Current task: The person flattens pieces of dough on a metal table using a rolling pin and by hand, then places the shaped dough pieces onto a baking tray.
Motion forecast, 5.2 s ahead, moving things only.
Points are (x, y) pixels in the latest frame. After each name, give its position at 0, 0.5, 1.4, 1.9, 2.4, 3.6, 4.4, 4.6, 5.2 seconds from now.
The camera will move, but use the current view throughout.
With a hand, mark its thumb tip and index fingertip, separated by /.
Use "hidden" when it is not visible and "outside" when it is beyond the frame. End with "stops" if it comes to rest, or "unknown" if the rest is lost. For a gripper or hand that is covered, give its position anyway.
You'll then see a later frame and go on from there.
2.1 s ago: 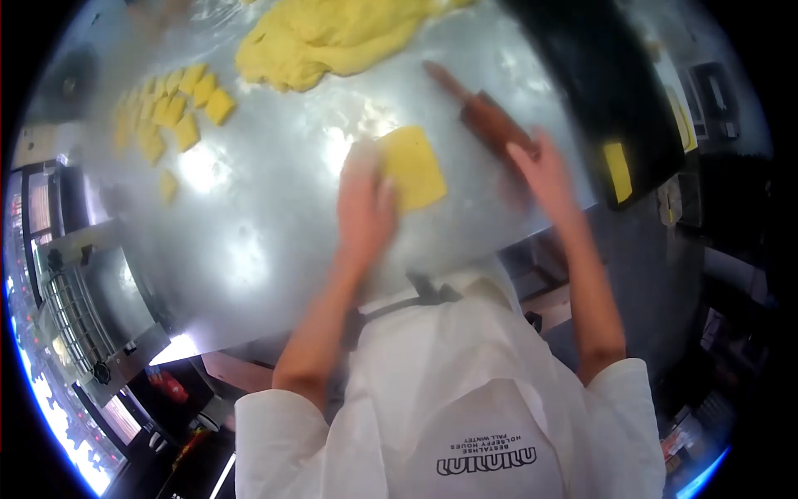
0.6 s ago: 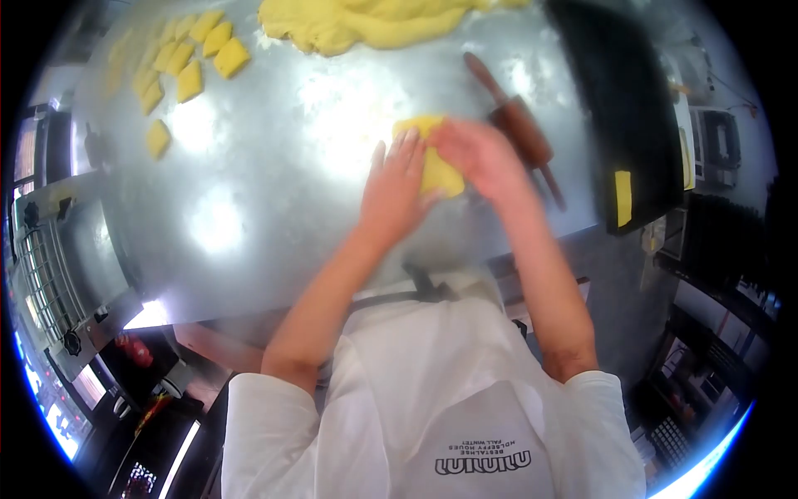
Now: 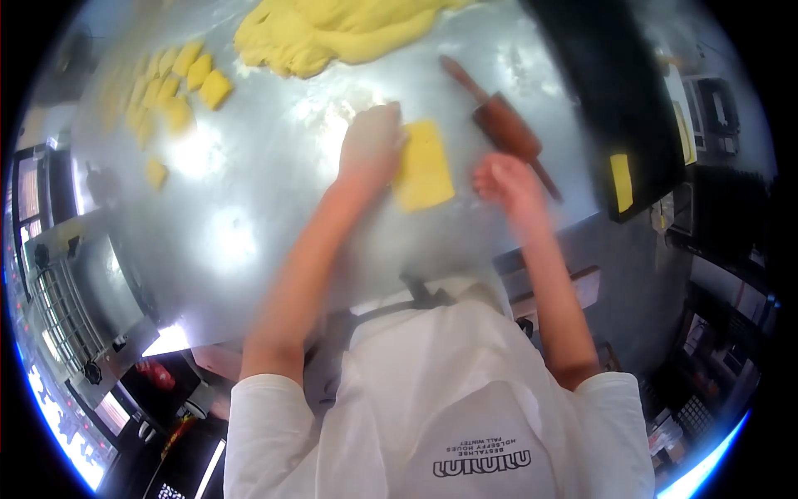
wooden rolling pin: (507, 127) (507, 127) (507, 127) (507, 127) (507, 127) (507, 127) (507, 127) (511, 135) (485, 130)
yellow dough piece: (421, 166) (465, 174) (634, 171) (629, 173) (633, 175) stops
left hand: (398, 134)/(391, 113) (478, 174)/(475, 156) (648, 154)/(643, 145) (644, 156)/(639, 147) (640, 150)/(642, 140) (640, 183)/(647, 160) (597, 176)/(606, 158) (565, 182)/(574, 157) (276, 160)/(269, 158)
right hand: (498, 164)/(487, 158) (506, 203)/(509, 160) (654, 183)/(655, 181) (652, 186)/(652, 185) (656, 187)/(656, 185) (656, 151)/(654, 147) (659, 160)/(656, 157) (664, 154)/(662, 148) (498, 152)/(501, 104)

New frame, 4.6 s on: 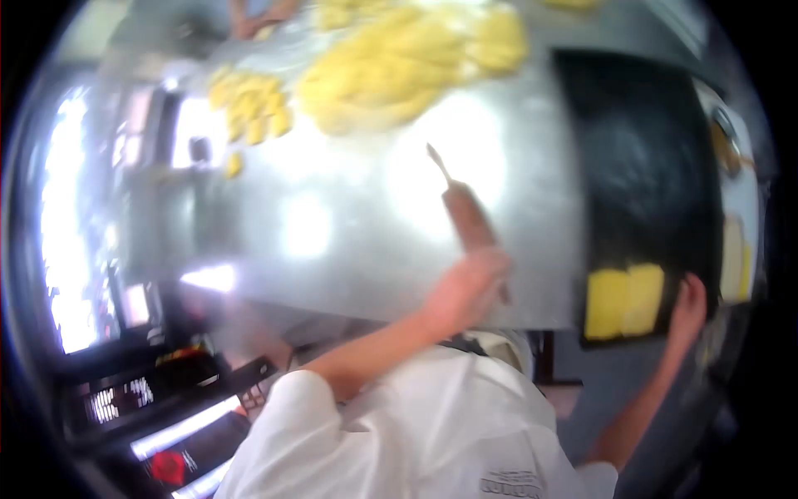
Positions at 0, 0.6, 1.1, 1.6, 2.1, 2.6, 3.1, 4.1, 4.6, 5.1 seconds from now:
wooden rolling pin: (470, 222) (451, 211) (480, 217) (480, 215) (484, 215) (484, 213) (483, 211) (414, 227) (393, 238) (423, 219)
yellow dough piece: hidden (267, 127) (276, 120) (318, 170) (321, 199) (334, 204) (347, 191) (372, 245) stops
left hand: (489, 281)/(503, 260) (297, 192)/(298, 187) (278, 115)/(273, 118) (335, 195)/(322, 163) (335, 213)/(332, 177) (343, 175)/(341, 152) (350, 205)/(344, 192) (332, 244)/(324, 231) (335, 236)/(338, 250) (338, 218)/(339, 222)
right hand: (684, 283)/(687, 274) (442, 235)/(450, 192) (463, 232)/(494, 215) (462, 228)/(493, 215) (467, 229)/(498, 214) (465, 228)/(496, 212) (465, 232)/(494, 213) (408, 255)/(414, 212) (374, 241)/(381, 203) (423, 208)/(440, 191)

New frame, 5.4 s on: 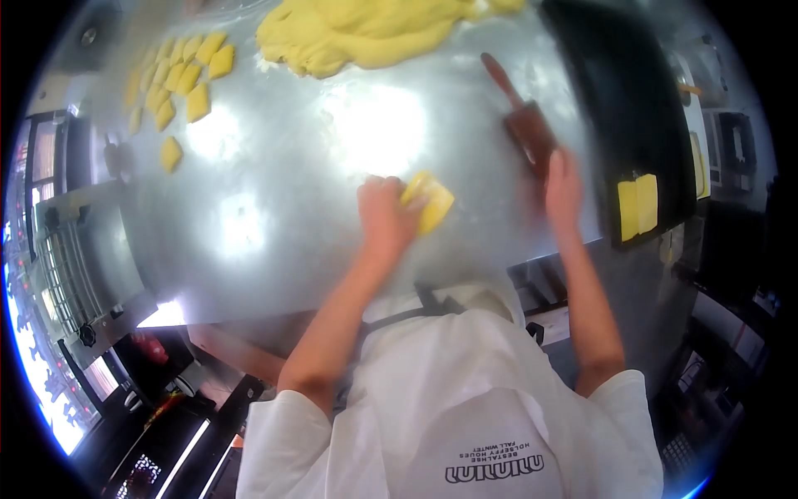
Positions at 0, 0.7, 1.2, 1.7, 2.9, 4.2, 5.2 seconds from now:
wooden rolling pin: (532, 137) (523, 156) (511, 159) (427, 172) (536, 158) (506, 141) (479, 128)
yellow dough piece: (425, 203) (434, 200) (433, 210) (422, 183) (429, 189) (423, 176) (425, 177)
left hand: (417, 199)/(401, 191) (462, 204)/(420, 165) (439, 207)/(405, 173) (377, 152)/(359, 179) (428, 170)/(415, 154) (426, 162)/(415, 137) (431, 165)/(385, 135)
right hand: (553, 154)/(557, 145) (531, 181)/(550, 156) (509, 187)/(536, 156) (445, 144)/(457, 138) (554, 178)/(561, 170) (523, 156)/(531, 142) (487, 160)/(501, 122)

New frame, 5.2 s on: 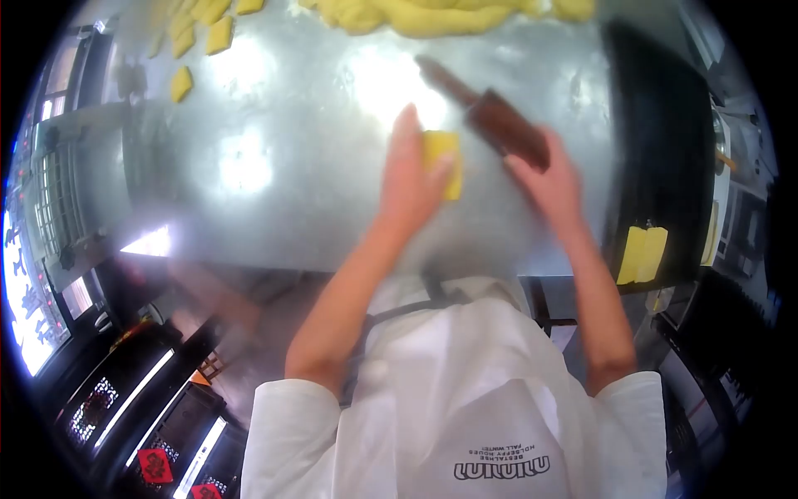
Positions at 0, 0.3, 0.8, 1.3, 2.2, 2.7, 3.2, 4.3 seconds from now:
wooden rolling pin: (507, 130) (435, 167) (436, 182) (442, 179) (551, 153) (551, 154) (456, 187) (559, 178)
yellow dough piece: (436, 165) (426, 152) (426, 152) (426, 152) (423, 166) (423, 174) (415, 175) (440, 189)
left hand: (446, 156)/(405, 111) (370, 144)/(360, 158) (369, 168)/(364, 186) (375, 174)/(368, 188) (438, 198)/(431, 172) (458, 227)/(444, 161) (351, 121)/(349, 114) (429, 179)/(418, 170)
right hand: (507, 165)/(533, 130) (453, 161)/(464, 126) (449, 171)/(460, 137) (455, 182)/(469, 138) (571, 180)/(580, 169) (566, 181)/(578, 170) (467, 211)/(490, 173) (578, 208)/(576, 203)

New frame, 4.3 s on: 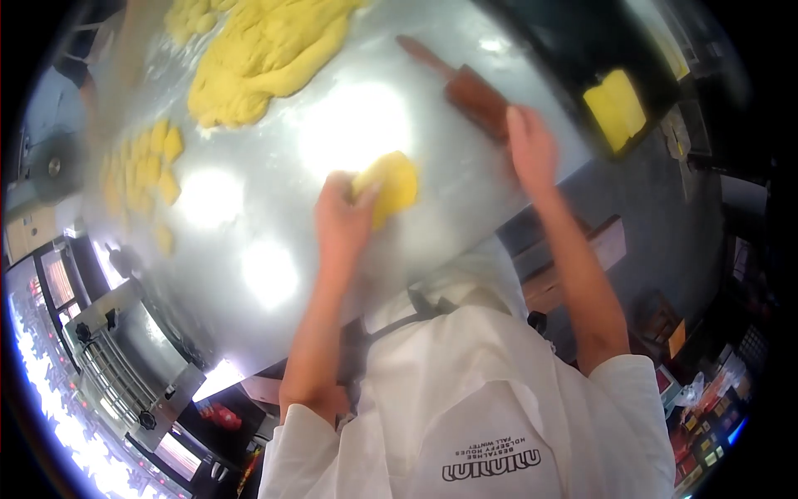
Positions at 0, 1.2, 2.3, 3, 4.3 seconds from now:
wooden rolling pin: (481, 104) (459, 74) (459, 74) (459, 74) (454, 193)
yellow dough piece: (387, 187) (427, 172) (436, 186) (437, 163) (427, 170)
left hand: (371, 185)/(360, 185) (416, 152)/(405, 137) (405, 202)/(382, 177) (475, 164)/(420, 138) (381, 214)/(381, 225)
right hand: (513, 113)/(514, 111) (428, 139)/(417, 129) (471, 153)/(459, 126) (497, 116)/(510, 75) (462, 190)/(450, 144)

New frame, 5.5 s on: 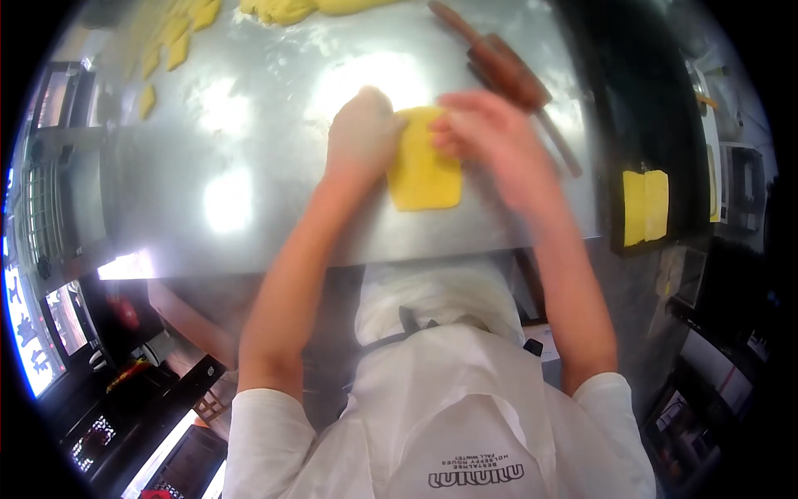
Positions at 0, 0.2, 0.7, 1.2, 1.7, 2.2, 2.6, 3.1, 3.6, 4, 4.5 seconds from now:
yellow dough piece: (424, 160) (421, 160) (415, 161) (416, 164) (417, 167) (425, 164) (428, 163) (428, 162) (432, 170) (436, 170) (427, 161)
left hand: (396, 117)/(380, 116) (387, 114)/(374, 113) (357, 133)/(356, 107) (362, 207)/(360, 175) (383, 221)/(380, 194) (418, 241)/(412, 201) (442, 241)/(434, 193) (481, 237)/(448, 171) (491, 226)/(452, 158) (479, 207)/(445, 146) (418, 122)/(409, 101)
right hand: (456, 119)/(454, 101) (435, 104)/(419, 105) (427, 114)/(409, 114) (402, 197)/(425, 178) (408, 204)/(436, 184) (448, 200)/(474, 182) (459, 198)/(478, 181) (483, 175)/(484, 152) (499, 170)/(497, 148) (517, 176)/(516, 159) (517, 175)/(516, 161)

